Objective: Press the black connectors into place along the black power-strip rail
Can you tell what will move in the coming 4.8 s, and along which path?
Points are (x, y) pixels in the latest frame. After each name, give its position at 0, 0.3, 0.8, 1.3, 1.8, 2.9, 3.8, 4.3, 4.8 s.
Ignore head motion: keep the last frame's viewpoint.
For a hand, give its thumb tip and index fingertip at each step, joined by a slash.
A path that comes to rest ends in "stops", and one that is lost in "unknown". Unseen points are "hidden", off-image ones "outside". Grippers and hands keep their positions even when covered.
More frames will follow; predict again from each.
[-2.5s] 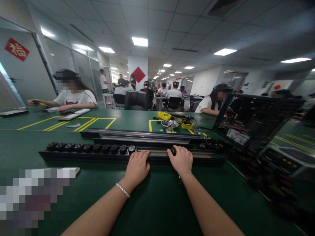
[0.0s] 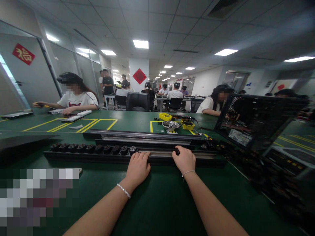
black round socket connector: (177, 151) (178, 151) (178, 151) (178, 150) (180, 150) (183, 150) (185, 150) stops
right hand: (175, 151)/(175, 148) (175, 150)/(175, 148) (176, 151)/(176, 148) (176, 151)/(179, 145) (178, 152)/(180, 144) (181, 152)/(183, 145) (183, 152)/(185, 145) stops

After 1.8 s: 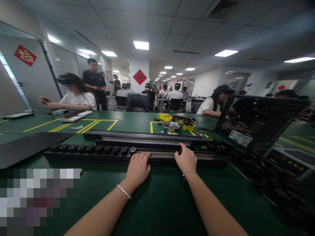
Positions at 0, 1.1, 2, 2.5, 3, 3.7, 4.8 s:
black round socket connector: (180, 151) (183, 151) (185, 151) (186, 151) (186, 151) stops
right hand: (178, 152)/(180, 144) (181, 153)/(183, 145) (183, 153)/(186, 145) (183, 153)/(186, 146) (184, 153)/(187, 145) stops

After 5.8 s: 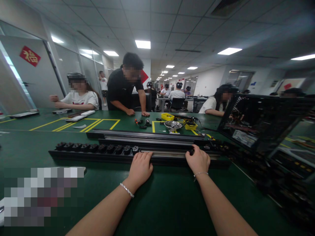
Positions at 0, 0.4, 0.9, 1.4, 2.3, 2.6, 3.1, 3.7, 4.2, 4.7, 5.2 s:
black round socket connector: (192, 151) (193, 151) (194, 151) (195, 151) (199, 152) (200, 152) (202, 152) (203, 152) (205, 153) (206, 152) (208, 152)
right hand: (190, 152)/(193, 146) (191, 152)/(193, 146) (191, 151)/(194, 145) (193, 152)/(195, 147) (196, 152)/(199, 146) (197, 153)/(200, 147) (199, 153)/(201, 147) (200, 153)/(202, 148) (201, 153)/(205, 149) (202, 153)/(205, 149) (204, 152)/(208, 149)

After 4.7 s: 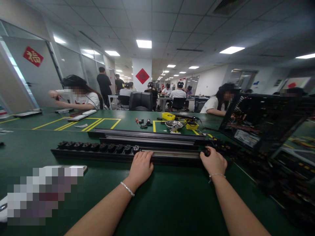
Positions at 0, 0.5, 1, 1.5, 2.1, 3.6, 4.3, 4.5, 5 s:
black round socket connector: (207, 152) (209, 152) (209, 152) (210, 152) (211, 153) (218, 153) (220, 153) (220, 153) (223, 154)
right hand: (203, 153)/(207, 149) (205, 152)/(209, 149) (205, 152)/(210, 149) (206, 152)/(210, 149) (207, 153)/(211, 150) (212, 153)/(219, 151) (214, 153)/(219, 150) (214, 153)/(220, 150) (217, 154)/(221, 151)

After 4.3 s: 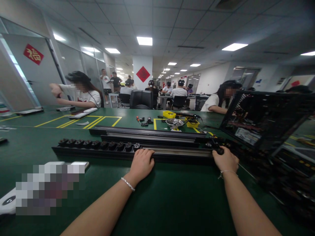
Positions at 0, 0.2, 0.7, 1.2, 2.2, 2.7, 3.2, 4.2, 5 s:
black round socket connector: (220, 151) (221, 151) (223, 151) (226, 151) (227, 152) (228, 152) (229, 152) (231, 152) (234, 153)
right hand: (214, 150)/(220, 148) (214, 150)/(220, 148) (217, 151)/(222, 148) (219, 151)/(223, 148) (219, 151)/(224, 149) (221, 151)/(225, 150) (222, 151)/(227, 150) (224, 151)/(228, 149) (227, 151)/(231, 151)

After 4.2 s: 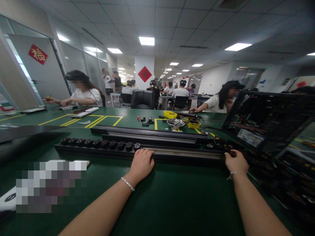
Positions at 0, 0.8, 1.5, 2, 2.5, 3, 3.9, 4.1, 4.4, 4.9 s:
black round socket connector: (233, 154) (236, 155) (241, 157) hidden hidden hidden hidden hidden hidden hidden
left hand: (152, 158)/(155, 154) (152, 158)/(155, 154) (152, 158)/(155, 154) (152, 158)/(155, 154) (153, 157)/(155, 153) (153, 154)/(151, 147) (151, 153)/(146, 147) stops
right hand: (226, 153)/(230, 151) (229, 153)/(233, 152) (234, 156)/(237, 155) unknown

